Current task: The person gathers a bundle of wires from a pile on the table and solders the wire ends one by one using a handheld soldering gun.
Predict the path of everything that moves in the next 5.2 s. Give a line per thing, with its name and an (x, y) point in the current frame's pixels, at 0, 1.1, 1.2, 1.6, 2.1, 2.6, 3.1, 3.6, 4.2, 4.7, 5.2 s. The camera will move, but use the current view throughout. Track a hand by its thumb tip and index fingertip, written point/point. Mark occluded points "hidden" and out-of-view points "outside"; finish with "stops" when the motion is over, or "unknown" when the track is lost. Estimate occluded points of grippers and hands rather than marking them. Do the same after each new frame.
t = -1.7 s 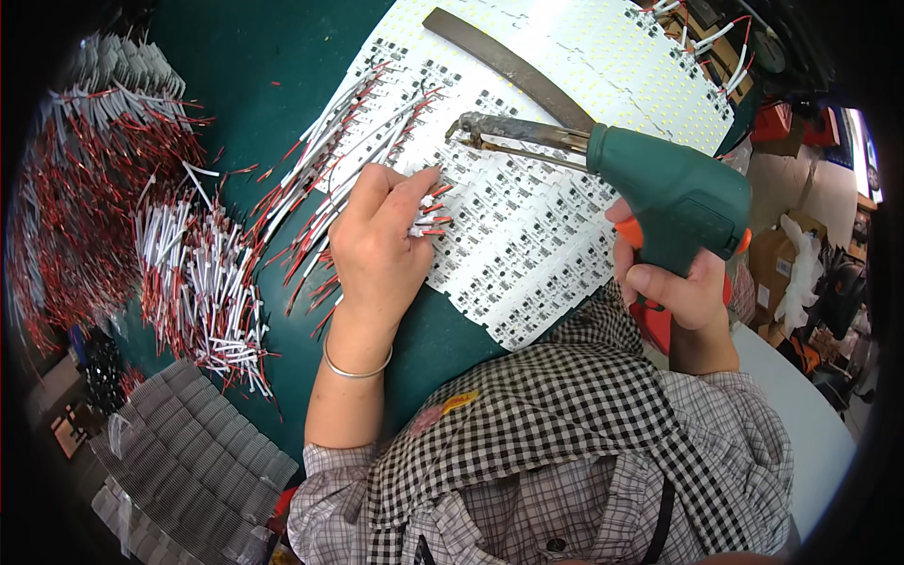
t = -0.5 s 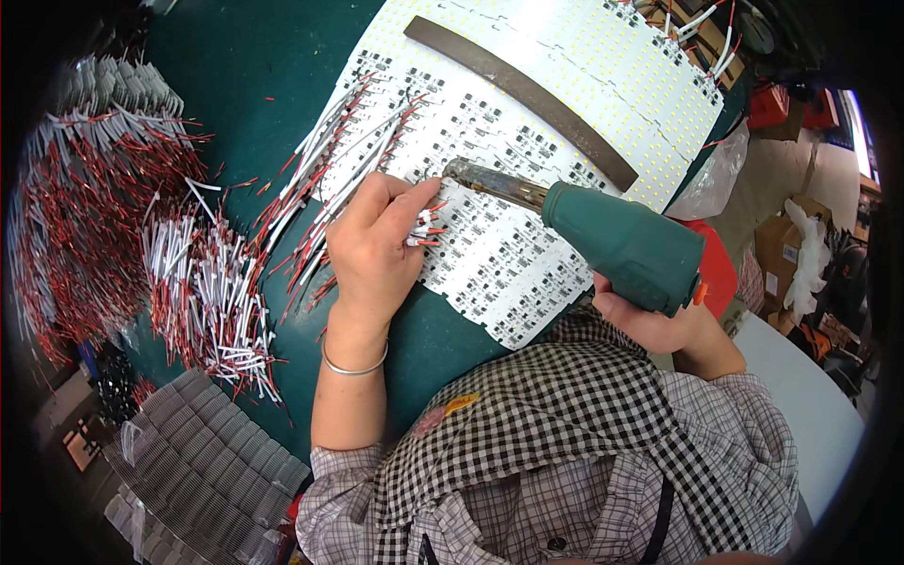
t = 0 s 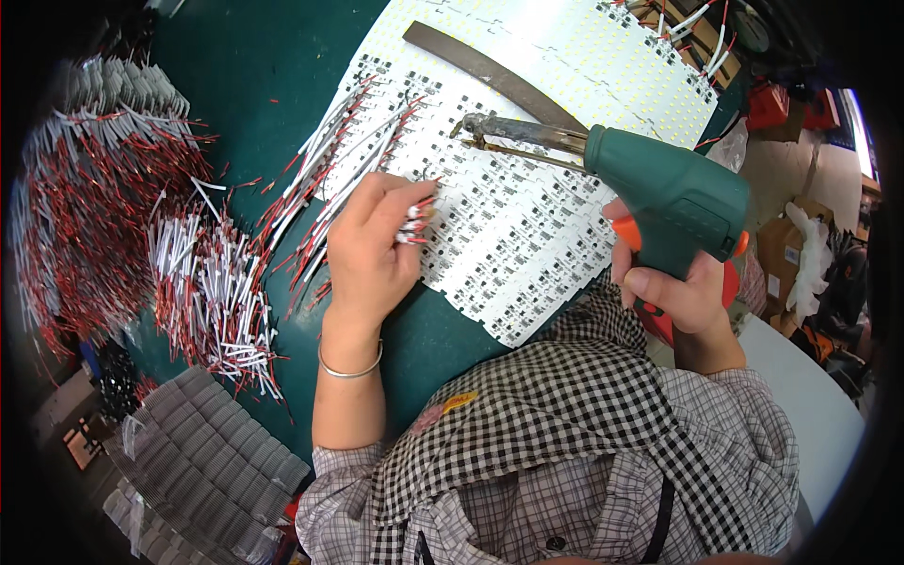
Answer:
green soldering gun: (664, 186) (661, 186) (660, 187) (642, 192) (619, 188) (665, 169) (658, 200) (638, 209) (714, 177) (686, 174) (680, 182)
bundle of red and white wires: (414, 222) (421, 207) (427, 212) (430, 212) (434, 211) (434, 207) (414, 202) (421, 205) (425, 207) (407, 187) (425, 199)
left hand: (399, 220)/(426, 189) (402, 208)/(422, 160) (406, 216)/(425, 161) (408, 215)/(427, 167) (409, 213)/(427, 166) (406, 213)/(428, 166) (407, 196)/(436, 167) (407, 202)/(436, 166) (409, 199)/(434, 169) (381, 184)/(406, 122) (399, 198)/(430, 150)
right hand: (628, 273)/(612, 201) (628, 271)/(613, 199) (627, 274)/(614, 200) (614, 273)/(607, 225) (599, 271)/(601, 229) (637, 254)/(627, 179) (628, 278)/(617, 224) (610, 287)/(609, 235) (662, 267)/(666, 174) (648, 262)/(642, 190) (643, 275)/(636, 191)

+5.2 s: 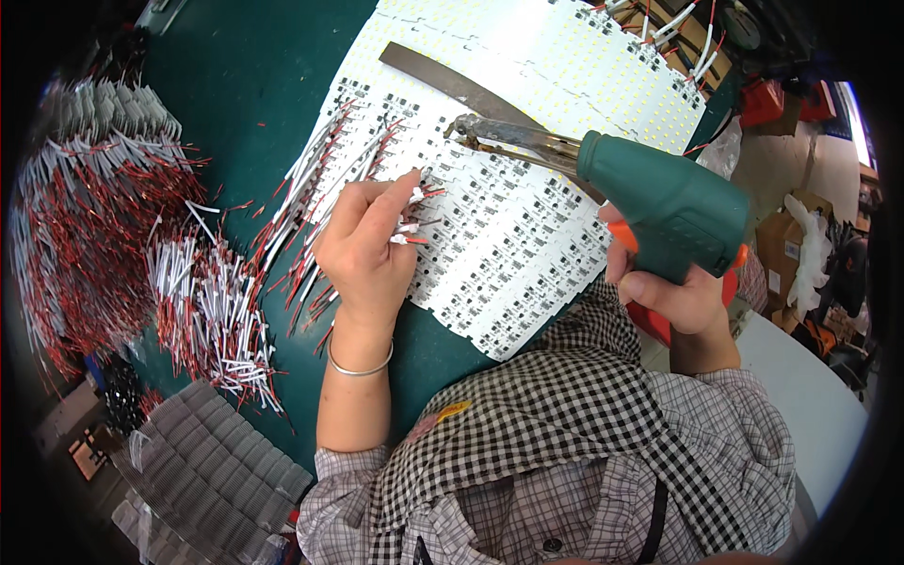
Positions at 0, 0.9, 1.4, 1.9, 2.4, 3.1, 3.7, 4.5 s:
green soldering gun: (660, 194) (606, 200) (647, 189) (642, 215) (621, 227) (681, 182) (682, 184) (627, 195)
bundle of red and white wires: (408, 219) (419, 209) (421, 208) (409, 198) (419, 203) stops
left hand: (384, 218)/(411, 172) (394, 213)/(415, 170) (392, 214)/(414, 171) (395, 206)/(421, 172) (393, 214)/(424, 173) (401, 204)/(425, 177) (384, 212)/(414, 154) (400, 206)/(422, 157)
right hand: (623, 288)/(615, 204) (585, 280)/(590, 232) (609, 277)/(603, 221) (613, 293)/(599, 232) (595, 304)/(601, 234) (642, 270)/(632, 191) (643, 274)/(628, 198) (602, 276)/(605, 228)

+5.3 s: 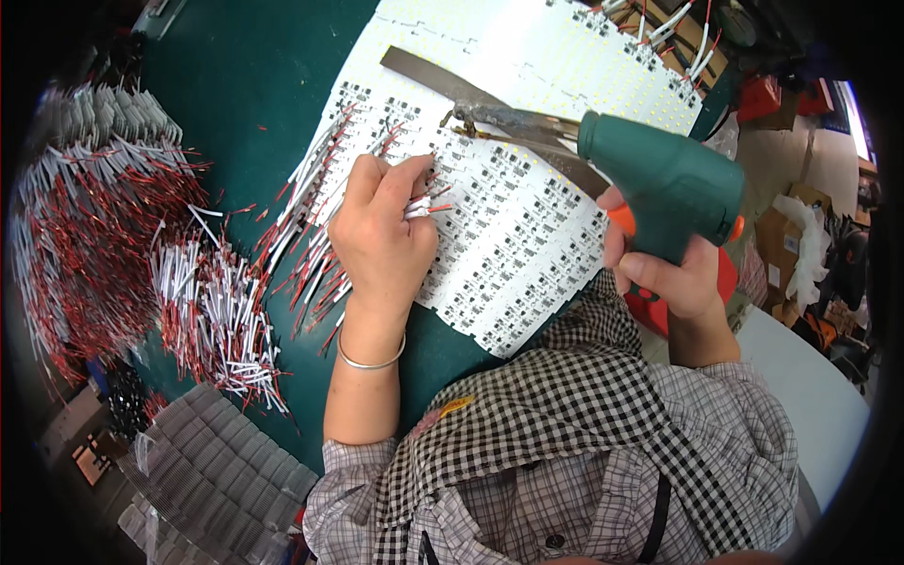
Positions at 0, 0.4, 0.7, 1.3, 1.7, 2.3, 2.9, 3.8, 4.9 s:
green soldering gun: (660, 174) (670, 218) (663, 215) (637, 218) (678, 199) (734, 160) (702, 171) (674, 176) (663, 180)
bundle of red and white wires: (421, 206) (409, 201) (407, 199) (420, 197) (425, 198) (397, 216) (419, 197) (430, 206) (434, 203)
left hand: (404, 198)/(424, 163) (401, 195)/(427, 160) (403, 200)/(433, 161) (406, 199)/(437, 159) (408, 199)/(439, 161) (374, 212)/(399, 138) (412, 164)/(427, 134) (413, 189)/(440, 152) (423, 183)/(438, 153)
right hand: (629, 253)/(620, 184) (632, 298)/(620, 233) (622, 291)/(616, 249) (605, 287)/(603, 264) (630, 284)/(627, 218) (690, 252)/(685, 156) (664, 262)/(655, 184) (639, 269)/(626, 196) (628, 267)/(625, 230)

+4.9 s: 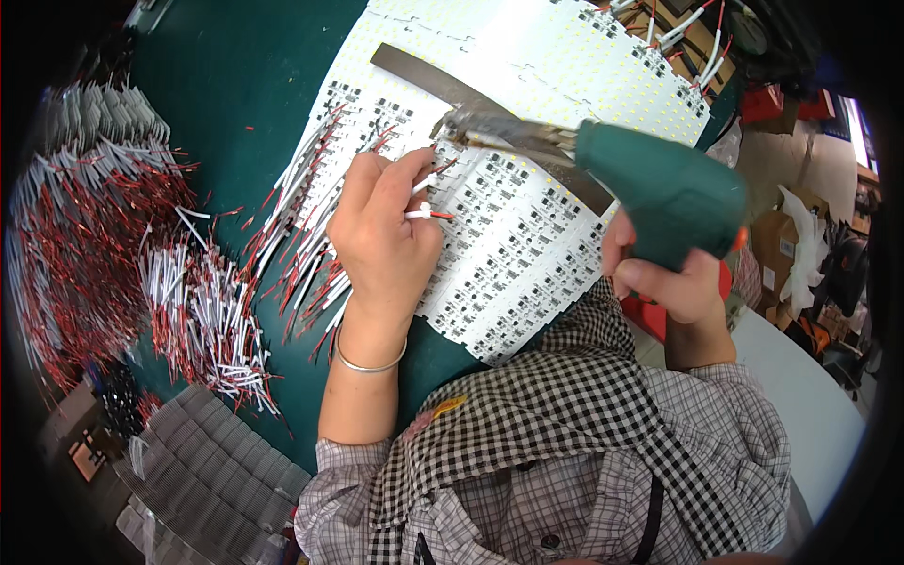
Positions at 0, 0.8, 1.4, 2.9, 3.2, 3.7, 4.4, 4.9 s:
green soldering gun: (658, 184) (670, 197) (641, 217) (610, 293) (598, 289) (589, 285) (571, 287) (576, 286)
bundle of red and white wires: (422, 205) (417, 196) (425, 198) (392, 321) (396, 324) (405, 321) stops
left hand: (411, 185)/(426, 154) (400, 194)/(435, 154) (402, 199)/(438, 153) (371, 316)/(383, 295) (377, 313)/(386, 297) (385, 312)/(393, 295) stops
right hand: (621, 272)/(618, 234) (635, 280)/(625, 221) (611, 289)/(614, 248) (588, 357)/(564, 307) (579, 357)/(552, 305) (569, 351)/(542, 297) (553, 349)/(542, 323) (555, 353)/(542, 327)

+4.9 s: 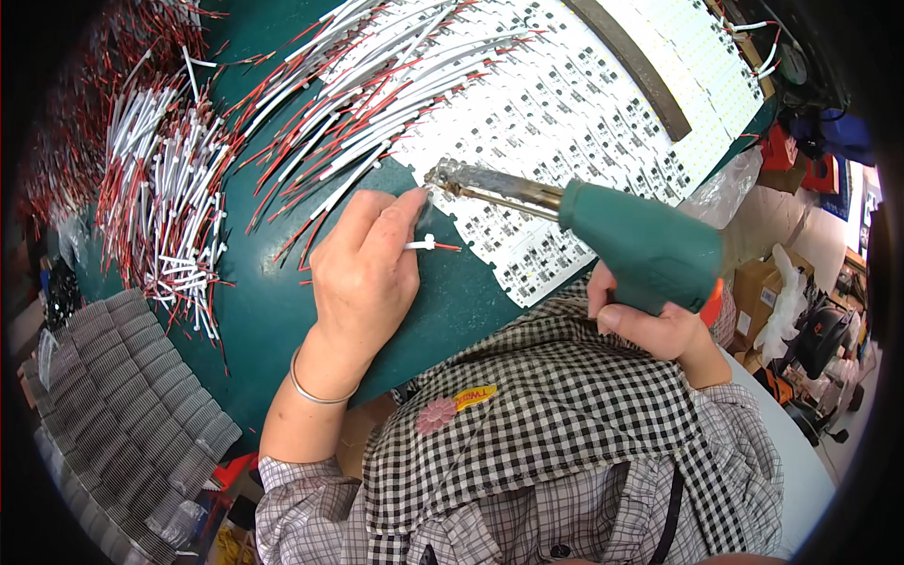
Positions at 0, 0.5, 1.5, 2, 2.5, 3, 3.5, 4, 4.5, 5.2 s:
green soldering gun: (641, 239) (667, 249) (648, 252) (635, 257) (686, 227) (694, 225) (666, 232) (651, 228) (640, 232) (680, 234)
bundle of red and white wires: (425, 244) (403, 222) (410, 214) (413, 215) (425, 216) (425, 191) (424, 186) (429, 187) stops
left hand: (396, 222)/(419, 194) (381, 217)/(411, 194) (392, 211)/(418, 195) (393, 213)/(418, 198) (410, 221)/(423, 202) (408, 201)/(419, 175) (416, 194)/(422, 175) (421, 194)/(429, 178) stops
right hand: (600, 319)/(592, 281) (625, 331)/(611, 263) (608, 323)/(603, 296) (601, 327)/(600, 294) (636, 316)/(626, 241) (648, 308)/(644, 229) (629, 317)/(613, 246) (612, 305)/(609, 269) (606, 301)/(606, 273) (638, 316)/(628, 247)

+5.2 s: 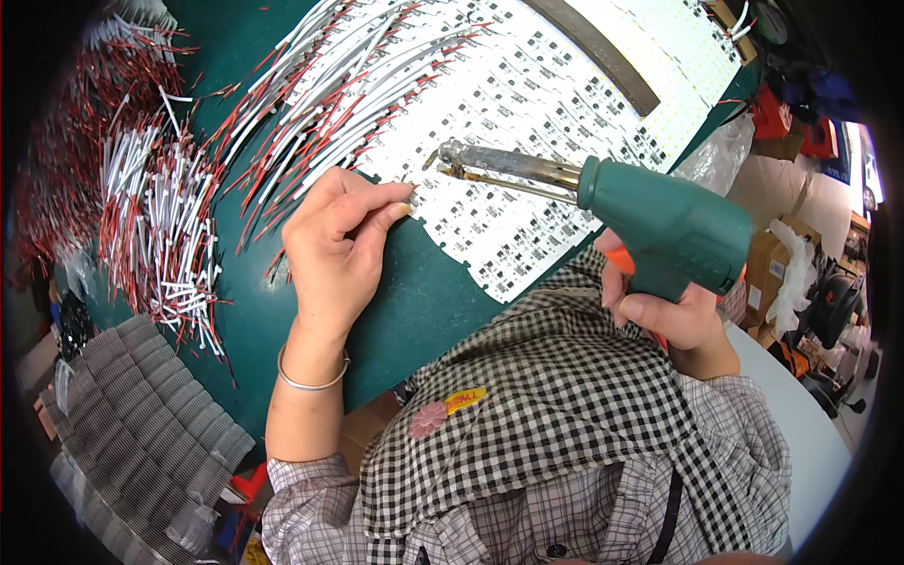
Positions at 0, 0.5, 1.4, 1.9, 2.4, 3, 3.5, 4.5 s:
green soldering gun: (664, 220) (647, 234) (691, 208) (705, 191) (694, 200) (693, 198) (696, 202) (657, 221)
bundle of red and white wires: hidden hidden hidden (176, 210) (187, 183) (180, 312) (191, 285) (416, 223)
left hand: (396, 206)/(402, 187) (399, 204)/(407, 188) (400, 207)/(408, 191) (196, 219)/(167, 207) (188, 202)/(170, 203) (139, 295)/(145, 277) (205, 232)/(196, 213) (376, 221)/(409, 176)
right hand: (623, 310)/(609, 238) (611, 313)/(595, 258) (641, 302)/(631, 217) (661, 278)/(645, 191) (651, 284)/(642, 203) (652, 278)/(645, 193) (653, 282)/(644, 201) (617, 294)/(613, 267)

